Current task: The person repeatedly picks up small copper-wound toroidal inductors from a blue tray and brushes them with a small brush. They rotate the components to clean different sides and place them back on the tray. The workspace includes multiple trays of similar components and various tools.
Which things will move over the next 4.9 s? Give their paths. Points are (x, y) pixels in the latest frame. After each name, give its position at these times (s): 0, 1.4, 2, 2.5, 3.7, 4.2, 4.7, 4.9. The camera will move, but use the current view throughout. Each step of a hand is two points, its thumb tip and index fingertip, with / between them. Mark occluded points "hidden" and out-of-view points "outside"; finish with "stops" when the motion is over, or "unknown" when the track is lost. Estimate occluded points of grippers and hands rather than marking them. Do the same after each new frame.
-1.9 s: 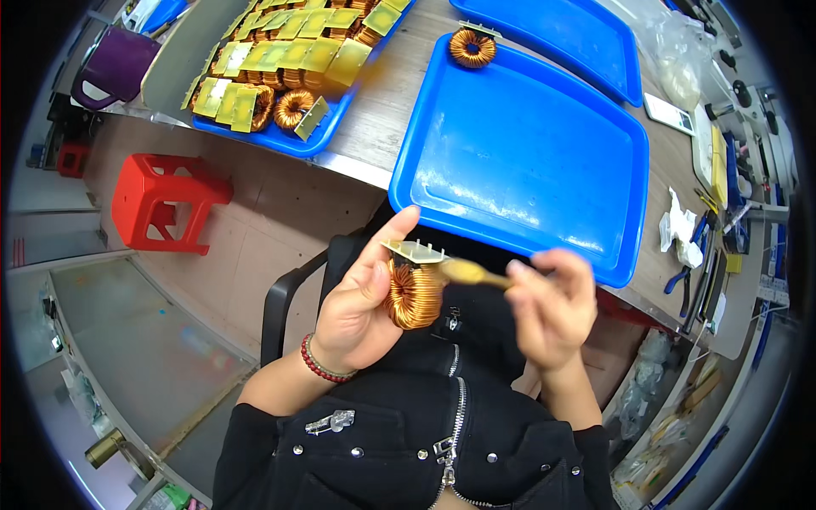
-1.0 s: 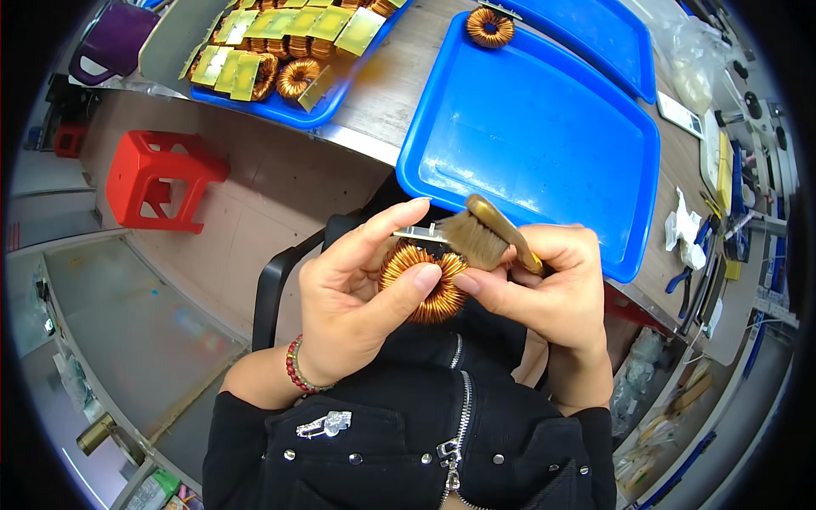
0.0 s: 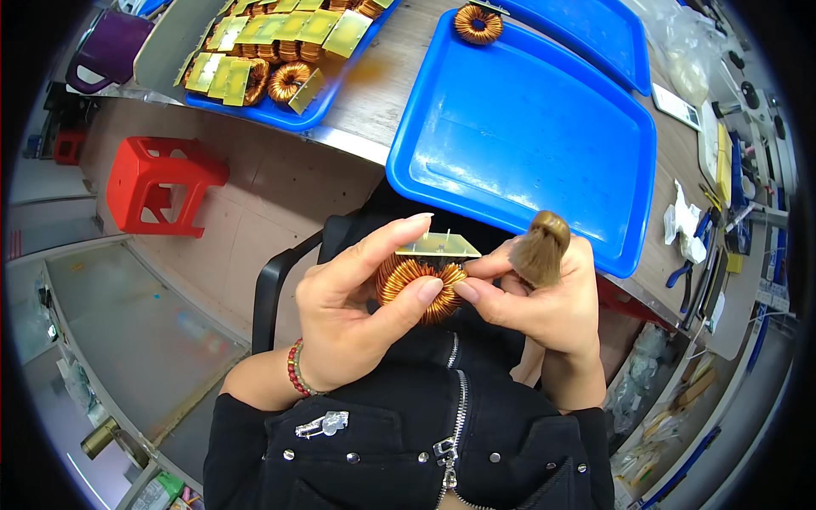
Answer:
small wooden-handled brush: (542, 251) (456, 252) (503, 242) (502, 239) (530, 292) (574, 247) (539, 240) (546, 245)
copper toroidal inductor with yellow base: (422, 282) (398, 253) (399, 254) (400, 255) (421, 236) (434, 251) (441, 259) (444, 264)
left hand: (429, 287)/(422, 211) (350, 212)/(422, 195) (347, 211)/(419, 184) (364, 215)/(415, 183) (422, 261)/(395, 221) (433, 282)/(406, 232) (441, 292)/(418, 240) (444, 298)/(418, 242)
right hand: (471, 287)/(475, 280) (483, 266)/(486, 254) (539, 254)/(554, 240) (527, 255)/(552, 242) (530, 295)/(538, 217) (517, 280)/(527, 214) (452, 300)/(461, 221) (455, 303)/(464, 223)

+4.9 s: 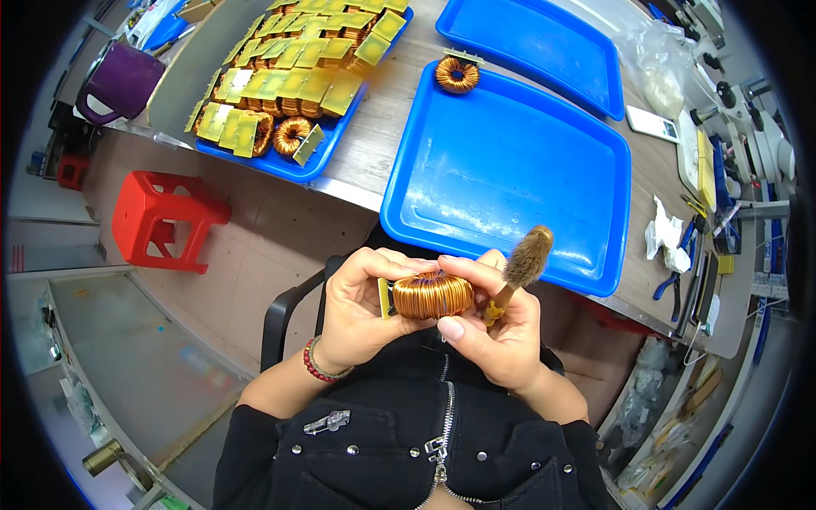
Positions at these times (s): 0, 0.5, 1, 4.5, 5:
small wooden-handled brush: (516, 274) (520, 266) (521, 261) (689, 225) (690, 212)
copper toroidal inductor with yellow base: (431, 296) (431, 299) (436, 291) (663, 217) (668, 204)
right hand: (441, 328)/(445, 261) (441, 327)/(442, 264) (446, 323)/(447, 253) (683, 216)/(666, 222) (687, 196)/(670, 201)

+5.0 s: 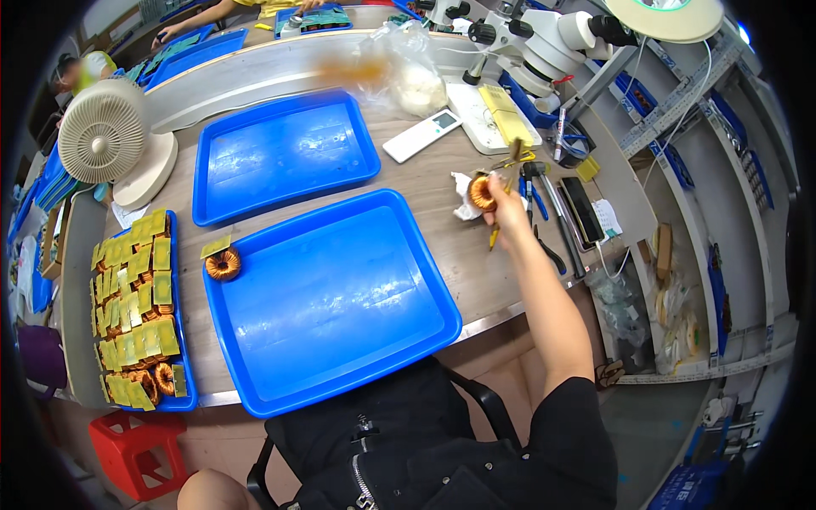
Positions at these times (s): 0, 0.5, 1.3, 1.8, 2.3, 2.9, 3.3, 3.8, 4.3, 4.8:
small wooden-handled brush: (507, 182) (567, 125) (515, 168) (401, 269) (347, 332) (378, 325) (387, 317) (390, 326) (349, 408) (398, 412)
copper toroidal inductor with yellow base: (483, 193) (549, 142) (484, 203) (351, 315) (240, 291) (220, 283) stops
copper toroidal inductor with yellow base: (168, 379) (168, 379) (168, 379) (168, 379) (168, 379) (168, 379) (175, 383) (181, 408) (315, 444) (337, 442)
right hand: (494, 172)/(483, 189) (553, 129)/(546, 136) (496, 186)/(483, 192) (371, 326)/(366, 283) (347, 368)/(346, 348) (373, 367)/(367, 347) (380, 358)/(376, 345) (405, 351)/(396, 334) (368, 401)/(372, 394) (359, 464)/(334, 406)

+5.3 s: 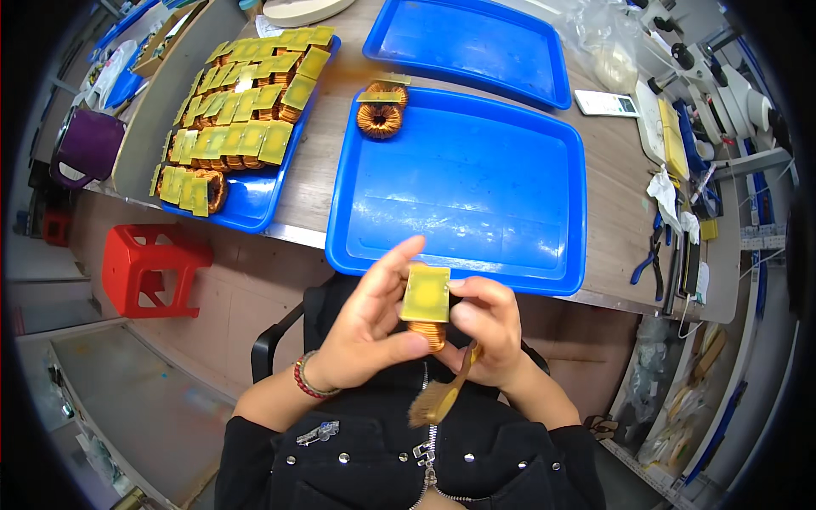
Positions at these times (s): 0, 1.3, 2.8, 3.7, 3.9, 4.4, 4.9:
small wooden-handled brush: (453, 386) (404, 337) (500, 267) (427, 329) (474, 274) (417, 350) (492, 245)
copper toroidal inductor with yellow base: (426, 312) (383, 292) (374, 304) (383, 307) (378, 307) (377, 302) (383, 295)
left hand: (426, 341)/(422, 248) (339, 274)/(390, 244) (324, 286)/(388, 232) (351, 289)/(386, 238) (347, 278)/(369, 232) (355, 284)/(386, 239) (345, 268)/(393, 237)
right hand: (430, 334)/(449, 303) (431, 331)/(436, 299) (510, 290)/(513, 270) (459, 331)/(458, 315) (494, 294)/(501, 271) (442, 345)/(444, 330) (520, 270)/(525, 254)

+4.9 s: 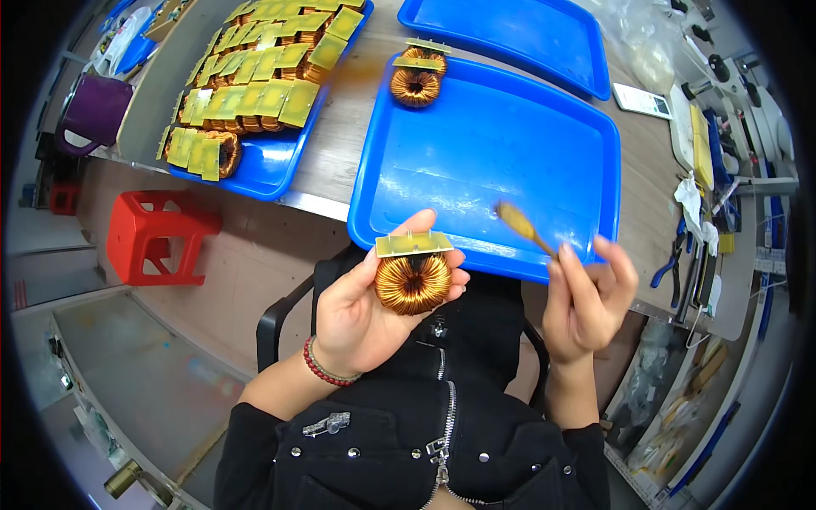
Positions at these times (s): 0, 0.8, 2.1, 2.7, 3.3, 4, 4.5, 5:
small wooden-handled brush: (532, 233) (428, 361) (523, 213) (539, 220) (574, 220) (554, 45) (641, 264) (612, 325)
copper toroidal inductor with yellow base: (414, 84) (414, 84) (414, 84) (414, 84) (414, 84) (418, 94) (417, 91) (385, 85)
copper toroidal inductor with yellow base: (413, 277) (419, 264) (459, 255) (410, 143) (411, 108) (405, 118) (402, 113) (372, 102)
blue plastic tray: (513, 32) (513, 32) (513, 32) (513, 32) (513, 32) (489, 8) (633, 92) (643, 240)
left hand: (373, 243)/(426, 213) (372, 229)/(428, 196) (454, 322)/(427, 235) (403, 167)/(413, 130) (407, 130)/(443, 68) (410, 129)/(429, 103) (400, 126)/(426, 97) (366, 121)/(393, 86)
right hand: (556, 263)/(567, 247) (459, 360)/(454, 350) (459, 301)/(451, 216) (529, 234)/(554, 199) (578, 229)/(596, 201) (538, 62)/(556, 71) (672, 222)/(661, 214) (601, 308)/(598, 310)

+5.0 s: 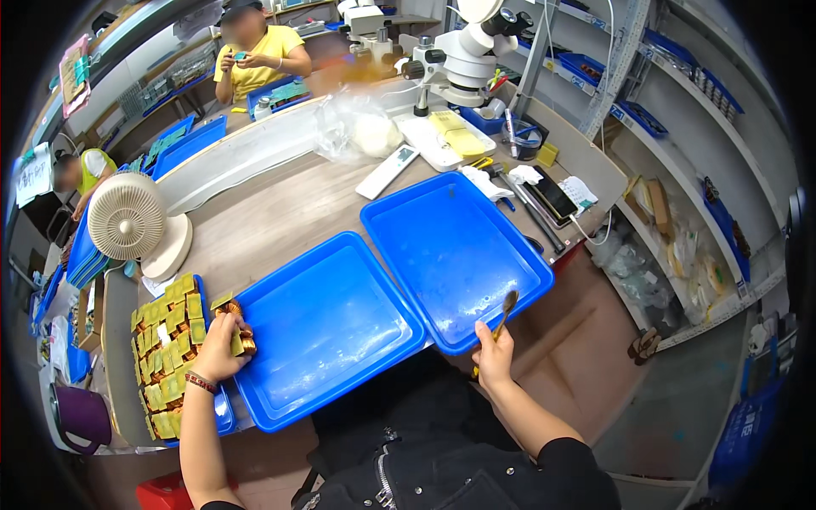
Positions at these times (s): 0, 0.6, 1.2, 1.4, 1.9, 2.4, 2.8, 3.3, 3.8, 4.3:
small wooden-handled brush: (501, 321) (531, 302) (533, 229) (539, 218) (519, 255) (535, 237) (511, 249) (433, 302) (324, 397) (363, 426)
copper toroidal inductor with yellow base: (240, 329) (240, 334) (396, 223) (396, 224) (384, 225) (378, 221) (371, 217) stops
copper toroidal inductor with yellow base: (242, 343) (246, 345) (389, 234) (388, 233) (374, 233) (365, 230) (357, 227) stops
copper toroidal inductor with yellow base: (189, 378) (189, 378) (189, 378) (189, 378) (189, 378) (189, 378) (189, 378) (183, 385) (291, 452) (309, 445)
blue plastic tray: (455, 259) (455, 249) (455, 249) (455, 249) (450, 260) (450, 259) (438, 257) (420, 263) stops
left hand: (248, 356)/(242, 328) (253, 362)/(247, 330) (390, 233)/(410, 212) (391, 227)/(405, 218) (375, 228)/(390, 217) (388, 229)/(407, 214) (252, 366)/(222, 333) (213, 386)/(193, 359) (331, 468)/(274, 411) (302, 451)/(316, 387)
right hand: (480, 323)/(481, 326) (520, 293)/(513, 311) (545, 236)/(545, 230) (536, 226)/(541, 218) (515, 272)/(510, 262) (532, 252)/(539, 225) (507, 254)/(503, 237) (432, 313)/(422, 288) (346, 395)/(358, 393) (359, 464)/(319, 407)

